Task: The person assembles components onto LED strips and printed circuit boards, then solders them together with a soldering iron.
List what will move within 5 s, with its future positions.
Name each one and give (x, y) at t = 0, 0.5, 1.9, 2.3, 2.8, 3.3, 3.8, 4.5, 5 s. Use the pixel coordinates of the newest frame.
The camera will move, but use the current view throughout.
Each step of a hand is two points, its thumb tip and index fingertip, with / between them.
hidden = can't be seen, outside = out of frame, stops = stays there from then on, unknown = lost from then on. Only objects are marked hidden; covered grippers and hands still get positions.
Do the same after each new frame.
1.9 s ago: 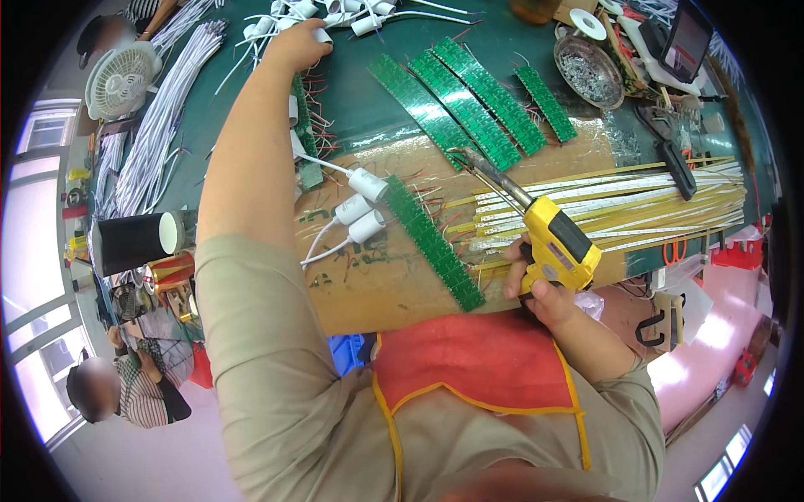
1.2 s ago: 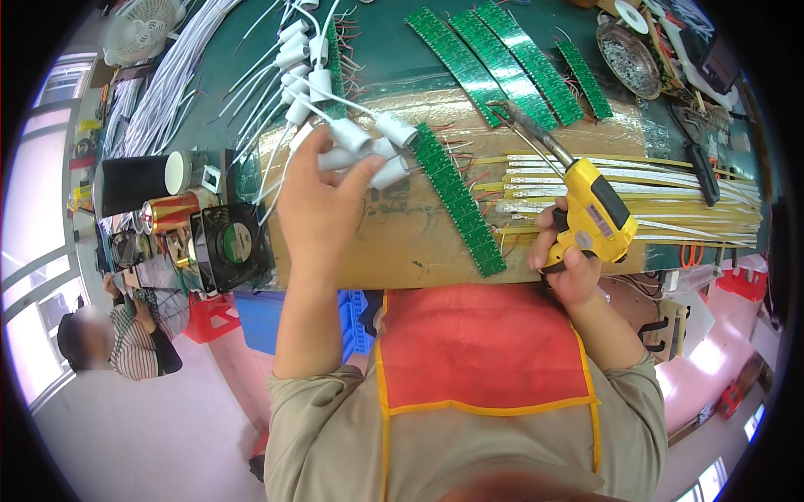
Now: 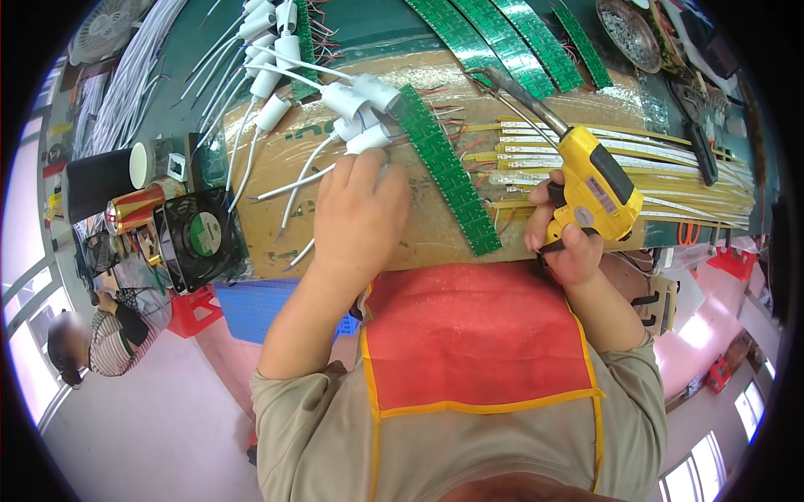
yellow soldering gun: (590, 174) (559, 198) (549, 211) (550, 215) (550, 213) (548, 211) (542, 211) (564, 209) (581, 204)
left hand: (396, 188)/(398, 177) (399, 163)/(402, 153) (402, 155)/(405, 146) stops
right hand: (571, 230)/(552, 170) (538, 264)/(525, 209) (534, 268)/(529, 234) (536, 269)/(533, 252) (535, 272)/(527, 216) (534, 270)/(525, 219) (530, 268)/(526, 230) (551, 270)/(529, 209) (568, 263)/(546, 197)

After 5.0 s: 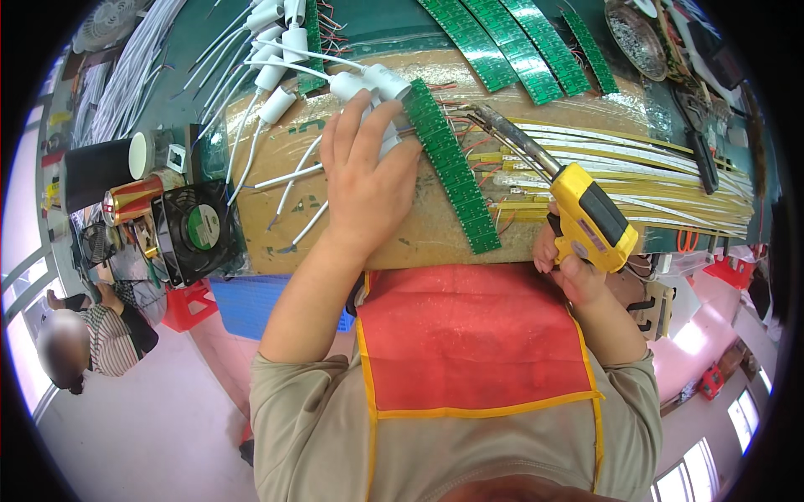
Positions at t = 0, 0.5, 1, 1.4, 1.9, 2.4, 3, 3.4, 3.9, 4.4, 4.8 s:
yellow soldering gun: (583, 208) (590, 203) (593, 202) (592, 200) (593, 201) (591, 200) (589, 207) (584, 213) (555, 226) (548, 222) (548, 220)
white lamp socket with cable: (349, 87) (349, 87) (349, 87) (352, 89) (377, 178) (399, 198) hidden hidden hidden hidden hidden
left hand: (410, 154)/(413, 148) (397, 121)/(391, 97) (298, 2)/outside (337, 101)/(365, 81) (396, 181)/(394, 164) (428, 203)/(427, 195) (406, 171)/(407, 160) (412, 166)/(412, 156) stops
right hand: (569, 267)/(548, 200) (574, 257)/(552, 196) (576, 253)/(553, 192) (577, 254)/(555, 191) (573, 254)/(553, 193) (574, 254)/(553, 191) (567, 262)/(549, 197) (563, 268)/(546, 202) (532, 277)/(534, 260) (530, 278)/(528, 236) (532, 273)/(530, 236)

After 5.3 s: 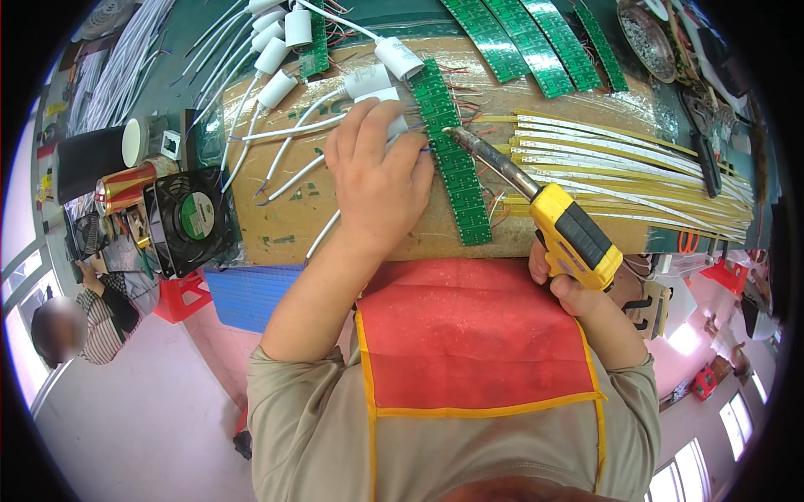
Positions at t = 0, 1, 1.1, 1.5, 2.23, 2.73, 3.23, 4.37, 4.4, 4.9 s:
yellow soldering gun: (567, 226) (553, 224) (553, 224) (551, 223) (593, 216) (589, 207) (584, 204) (596, 208) (596, 209) (598, 197)
white lamp socket with cable: hidden hidden hidden hidden hidden hidden hidden (164, 83) (233, 114) (365, 155)
right hand: (544, 283)/(542, 264) (536, 280)/(531, 230) (536, 280)/(532, 230) (534, 277)/(532, 234) (575, 273)/(554, 206) (576, 261)/(554, 197) (569, 256)/(548, 205) (572, 261)/(555, 200) (572, 262)/(556, 199) (574, 253)/(560, 190)

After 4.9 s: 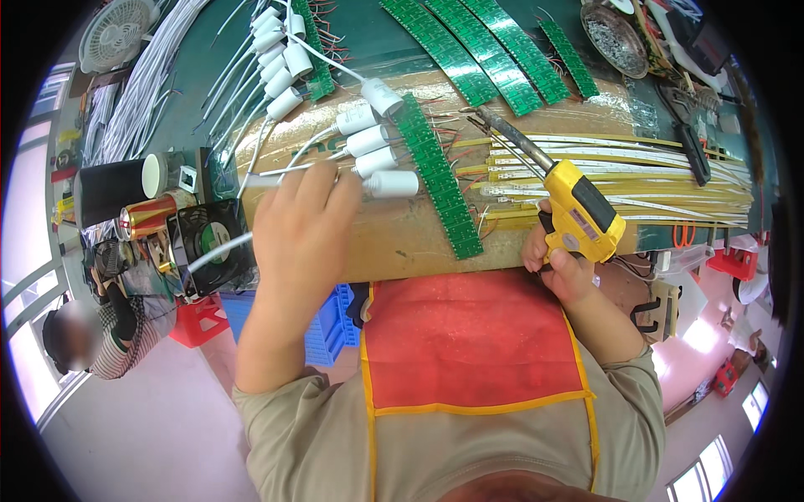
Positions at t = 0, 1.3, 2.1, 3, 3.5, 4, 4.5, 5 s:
yellow soldering gun: (575, 202) (567, 221) (546, 241) (541, 240) (555, 241) (554, 241) (550, 241) (546, 240)
white lamp socket with cable: (358, 186) (404, 138) stops
left hand: (342, 200)/(349, 185) (412, 197)/(412, 188) (416, 189)/(413, 179) (420, 190)/(417, 180) (421, 190)/(418, 179) (422, 194)/(419, 179) (414, 193)/(416, 181) (415, 192)/(416, 184)
right hand: (556, 258)/(540, 200) (542, 278)/(531, 214) (533, 295)/(526, 254) (529, 289)/(526, 253) (537, 285)/(537, 277) (537, 291)/(531, 254) (534, 288)/(531, 273) (533, 291)/(527, 251)

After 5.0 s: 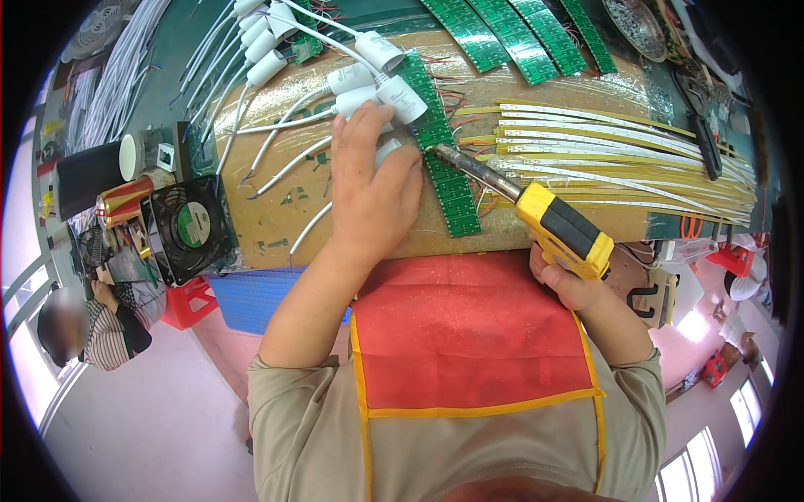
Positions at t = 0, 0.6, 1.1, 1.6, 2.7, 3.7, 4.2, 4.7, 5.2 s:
yellow soldering gun: (553, 221) (560, 225) (594, 206) (607, 193) (620, 185) (627, 182) (628, 183) (627, 184) (587, 223)
white lamp socket with cable: hidden hidden hidden hidden hidden (443, 149) (438, 165) (404, 185) (403, 176)
left hand: (411, 163)/(412, 154) (412, 163)/(414, 155) (409, 161)/(411, 154) (418, 192)/(452, 168) outside (329, 237)/(313, 208) (442, 190)/(462, 161) (412, 205)/(422, 179) (409, 193)/(417, 171)
right hand: (537, 276)/(531, 232) (541, 274)/(537, 251) (575, 262)/(556, 196) (587, 246)/(567, 181) (596, 232)/(583, 172) (602, 228)/(585, 168) (600, 229)/(584, 169) (602, 234)/(583, 168) (558, 271)/(553, 244)

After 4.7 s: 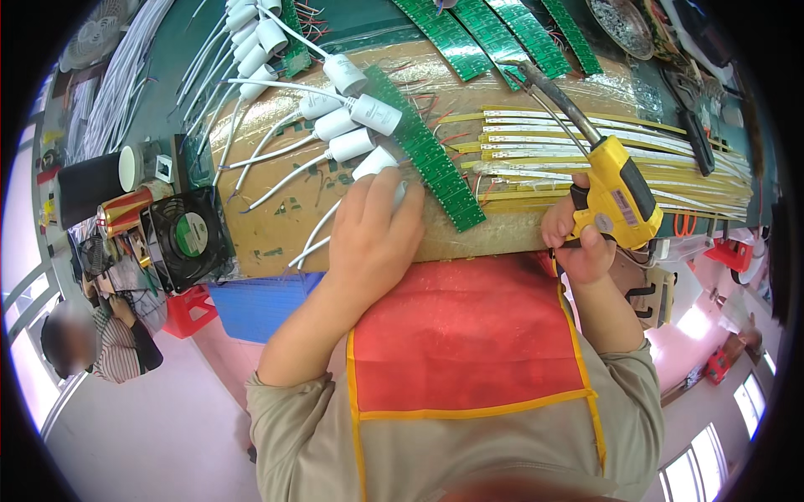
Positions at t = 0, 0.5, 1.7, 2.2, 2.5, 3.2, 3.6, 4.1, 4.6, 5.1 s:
yellow soldering gun: (616, 184) (577, 225) (557, 241) (556, 240) (562, 245) (563, 245) (563, 242) (557, 238) (557, 239) (595, 218)
left hand: (404, 212)/(412, 186) (400, 201)/(408, 179) (401, 192)/(414, 179) unknown
right hand: (591, 235)/(571, 171) (549, 273)/(544, 246) (539, 287)/(536, 263) (537, 288)/(537, 258) (542, 298)/(536, 255) (542, 291)/(538, 262) (543, 289)/(540, 271) (543, 291)/(533, 244) (545, 292)/(532, 241) (566, 265)/(561, 225)

